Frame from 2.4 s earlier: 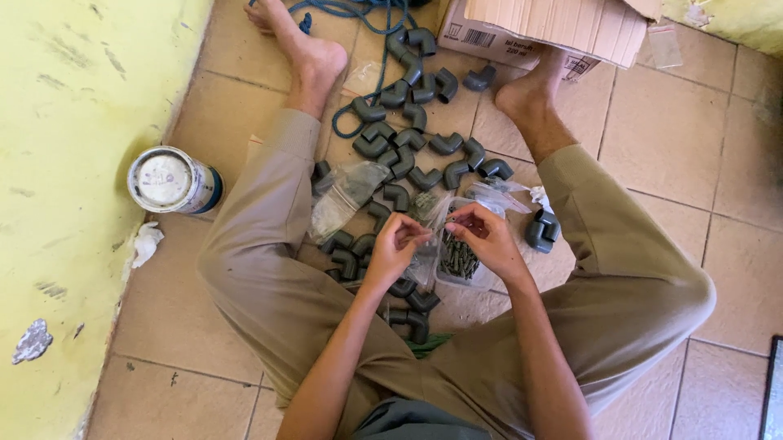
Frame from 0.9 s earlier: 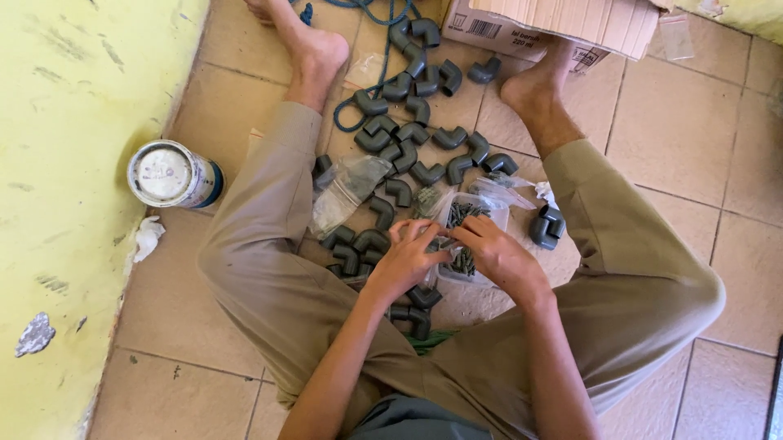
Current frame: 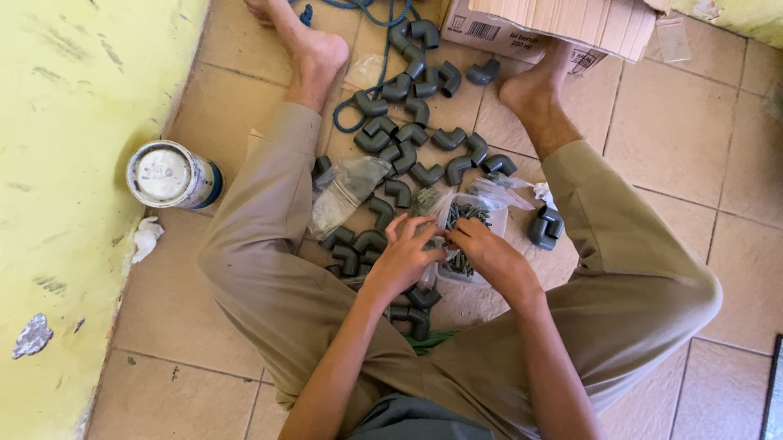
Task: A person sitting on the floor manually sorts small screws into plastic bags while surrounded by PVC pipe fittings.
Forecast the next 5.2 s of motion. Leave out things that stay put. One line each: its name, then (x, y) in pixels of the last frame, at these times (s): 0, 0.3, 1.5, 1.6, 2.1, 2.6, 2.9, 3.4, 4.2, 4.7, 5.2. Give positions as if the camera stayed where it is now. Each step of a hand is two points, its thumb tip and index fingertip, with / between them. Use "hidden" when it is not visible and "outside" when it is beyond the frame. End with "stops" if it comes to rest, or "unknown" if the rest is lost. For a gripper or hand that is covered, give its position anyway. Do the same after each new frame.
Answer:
small clear zip bag: (434, 242) (436, 242) (437, 233) (437, 229) (444, 218) (444, 217) (442, 220) (443, 215) (449, 215) (445, 216) (431, 237)
left hand: (440, 250)/(442, 256) (437, 247)/(441, 255) (435, 243)/(437, 234) (436, 235)/(409, 198) (436, 236)/(425, 214) (426, 230)/(422, 216) (425, 226)/(422, 216) (433, 228)/(425, 220) (423, 223)/(424, 218) (424, 224)/(424, 218) (454, 246)/(437, 219)
right hand: (464, 237)/(460, 245) (461, 241)/(463, 246) (453, 245)/(452, 243) (455, 238)/(455, 237) (475, 213)/(472, 221) (470, 211)/(474, 210) (458, 218)/(465, 213) (463, 210)/(470, 207) (473, 200)/(476, 207) (465, 202)/(469, 206) (440, 229)/(437, 235)

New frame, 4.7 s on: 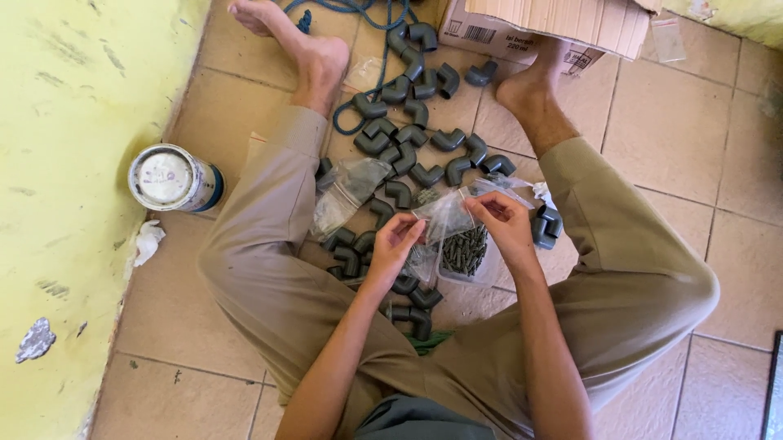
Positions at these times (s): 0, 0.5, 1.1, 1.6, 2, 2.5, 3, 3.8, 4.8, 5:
small clear zip bag: (444, 216) (430, 237) (413, 239) (412, 242) (415, 243) (413, 246) (415, 247) (427, 253) stops
left hand: (423, 224)/(423, 219) (454, 246)/(436, 219) (438, 233)/(420, 236) (433, 237)/(425, 239) (435, 239)/(425, 247) (433, 241)/(424, 244) (436, 243)/(429, 242) (427, 255)/(442, 245) (442, 260)/(443, 250) (437, 262)/(443, 247)
right hand: (463, 202)/(468, 206) (439, 229)/(436, 236) (470, 235)/(470, 217) (469, 238)/(467, 230) (460, 231)/(458, 220) (462, 255)/(463, 248) (462, 246)/(462, 236) (474, 227)/(472, 215) (472, 268)/(465, 264) (454, 276)/(450, 272)

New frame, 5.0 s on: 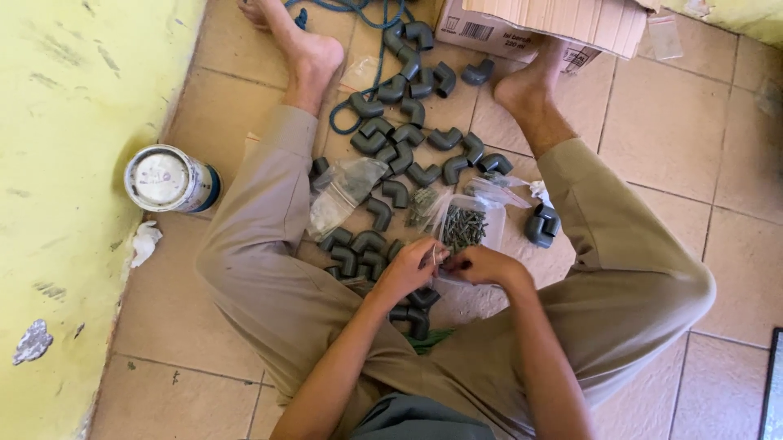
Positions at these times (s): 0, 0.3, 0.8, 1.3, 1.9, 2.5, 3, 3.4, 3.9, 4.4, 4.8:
right hand: (454, 276)/(450, 272) (477, 243)/(464, 227) (464, 270)/(451, 266) (474, 233)/(460, 226) (468, 243)/(462, 234) (447, 242)/(452, 224) (457, 234)/(458, 234) (448, 240)/(459, 236) (450, 246)/(462, 239) (466, 241)/(466, 240) (453, 248)/(454, 244)

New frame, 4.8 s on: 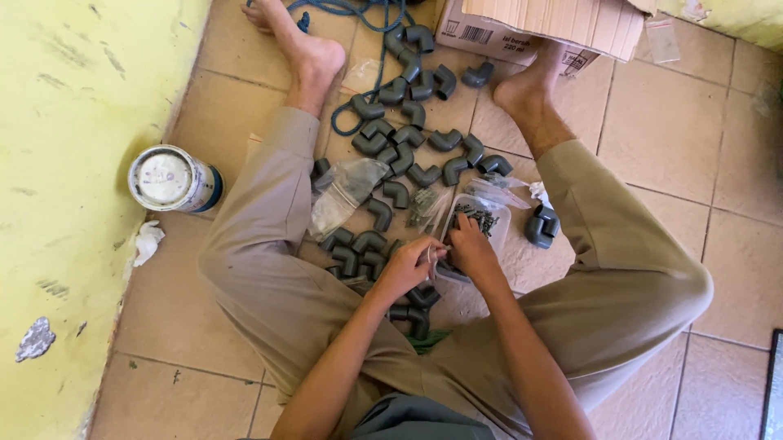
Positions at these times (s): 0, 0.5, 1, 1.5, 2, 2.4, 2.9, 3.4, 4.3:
small clear zip bag: (428, 258) (406, 240) (407, 242) (408, 243) (408, 242) (408, 241) (406, 242) stops
handful of small dark screws: hidden (471, 228) (459, 228) (458, 230) (452, 231) (451, 231) hidden hidden hidden
left hand: (436, 261)/(444, 249) (418, 234)/(417, 228) (414, 236)/(421, 230) (413, 239)/(423, 232) (412, 237)/(422, 234) (414, 239)/(422, 234) (409, 233)/(421, 233) (413, 236)/(422, 234) (412, 239)/(416, 234)
right hand: (452, 250)/(454, 246) (451, 231)/(455, 226) (439, 227)/(434, 217) (430, 227)/(435, 219) (428, 230)/(429, 224) (426, 232)/(428, 224) (418, 241)/(428, 224) (424, 238)/(419, 225) (425, 236)/(420, 235)

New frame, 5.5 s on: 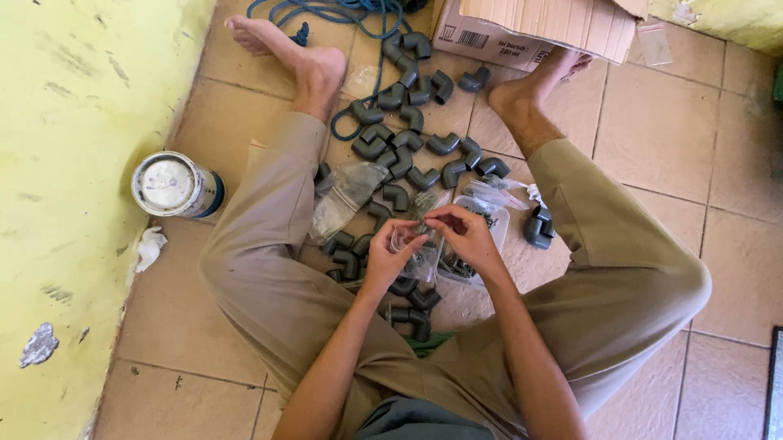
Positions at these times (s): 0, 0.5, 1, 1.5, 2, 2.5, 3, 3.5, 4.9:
handful of small dark screws: (450, 225) (434, 224) (436, 236) (435, 243) (427, 228) hidden hidden hidden hidden
left hand: (424, 240)/(416, 226) (424, 239)/(414, 225) (423, 235)/(414, 230) (422, 232)/(409, 231) (423, 233)/(417, 227) (429, 241)/(420, 235) (429, 239)/(419, 237) (428, 236)/(419, 242) (421, 245)/(417, 235)
right hand: (430, 224)/(426, 216) (433, 221)/(424, 211) (417, 248)/(415, 231) (418, 257)/(419, 250) (433, 224)/(431, 228) (435, 219)/(439, 244) (438, 212)/(441, 246) (432, 220)/(438, 237) (415, 246)/(411, 240)

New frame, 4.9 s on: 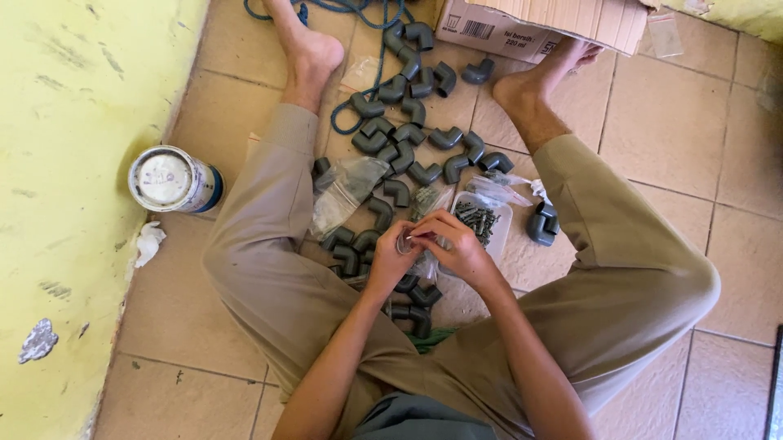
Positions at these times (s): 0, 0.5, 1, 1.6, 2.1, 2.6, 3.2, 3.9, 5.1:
small clear zip bag: (405, 244) (406, 244) (410, 244) (411, 242) (412, 246) (435, 225) (433, 218) stops
left hand: (423, 240)/(419, 230) (424, 243)/(420, 230) (428, 249)/(425, 239) (425, 243)/(424, 237) (435, 258)/(424, 238) (430, 245)/(426, 219) (419, 230)/(415, 220) stops
right hand: (417, 242)/(412, 236) (421, 246)/(413, 244) (430, 243)/(430, 243) (441, 227)/(441, 214) (416, 262)/(419, 245) (459, 210)/(450, 231) (449, 214)/(450, 221) (450, 211)/(450, 218) (450, 218)/(447, 227)

